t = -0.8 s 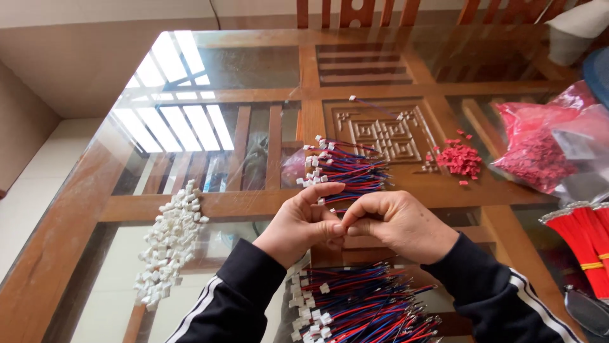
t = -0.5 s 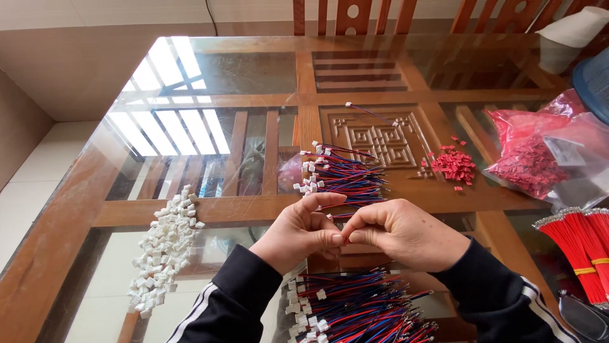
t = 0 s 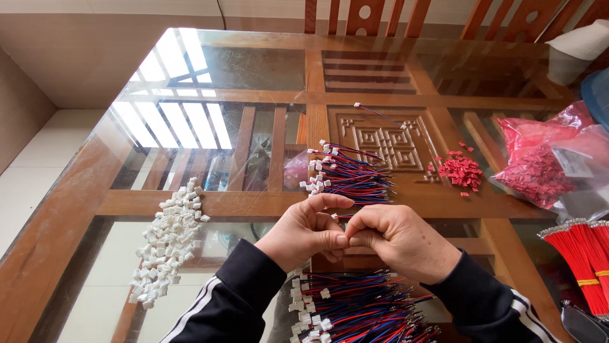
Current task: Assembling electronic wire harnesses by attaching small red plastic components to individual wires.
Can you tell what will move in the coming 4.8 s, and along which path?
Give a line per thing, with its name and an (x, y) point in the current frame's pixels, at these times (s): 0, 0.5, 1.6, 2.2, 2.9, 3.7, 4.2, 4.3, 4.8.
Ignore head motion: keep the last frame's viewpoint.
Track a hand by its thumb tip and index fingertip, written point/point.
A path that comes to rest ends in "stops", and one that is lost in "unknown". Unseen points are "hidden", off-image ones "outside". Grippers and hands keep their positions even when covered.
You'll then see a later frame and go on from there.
red and blue wire harness with white connector: (344, 242) (346, 238) (347, 201) hidden hidden hidden hidden hidden hidden
red and blue wire harness with white connector: hidden hidden hidden (347, 221) (366, 231) (339, 212) (340, 205) stops
left hand: (345, 239)/(352, 206) (348, 235)/(345, 189) (325, 204)/(327, 188) (342, 219)/(350, 215) (334, 208)/(344, 202) (335, 203)/(334, 196) (334, 203)/(332, 191) (335, 203)/(332, 192) (333, 203)/(331, 198)
right hand: (348, 236)/(347, 242) (345, 236)/(345, 235) (337, 303)/(344, 284) (347, 223)/(356, 223) (462, 196)/(468, 198) (342, 214)/(336, 204) (344, 208)/(343, 202) (343, 211)/(344, 205) (337, 210)/(336, 204)

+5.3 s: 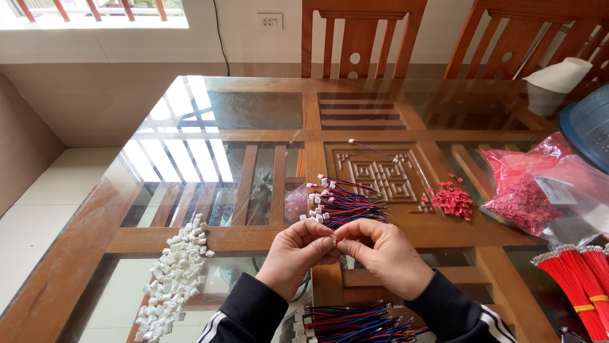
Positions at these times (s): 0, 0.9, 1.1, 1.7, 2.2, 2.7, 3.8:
red and blue wire harness with white connector: (335, 242) (338, 253) (334, 243) (331, 235) (356, 241) hidden hidden
red and blue wire harness with white connector: hidden hidden hidden hidden hidden (341, 310) (369, 263)
left hand: (332, 240)/(329, 237) (334, 249)/(329, 233) (328, 238)/(324, 221) (331, 238)/(327, 224) (324, 235)/(332, 229) (328, 252)/(336, 251) (332, 241)/(338, 239)
right hand: (337, 244)/(333, 240) (334, 250)/(336, 248) (335, 242)/(332, 240) (339, 238)/(331, 241) (344, 299)/(348, 295) (340, 316)/(348, 311) (437, 211)/(434, 205)

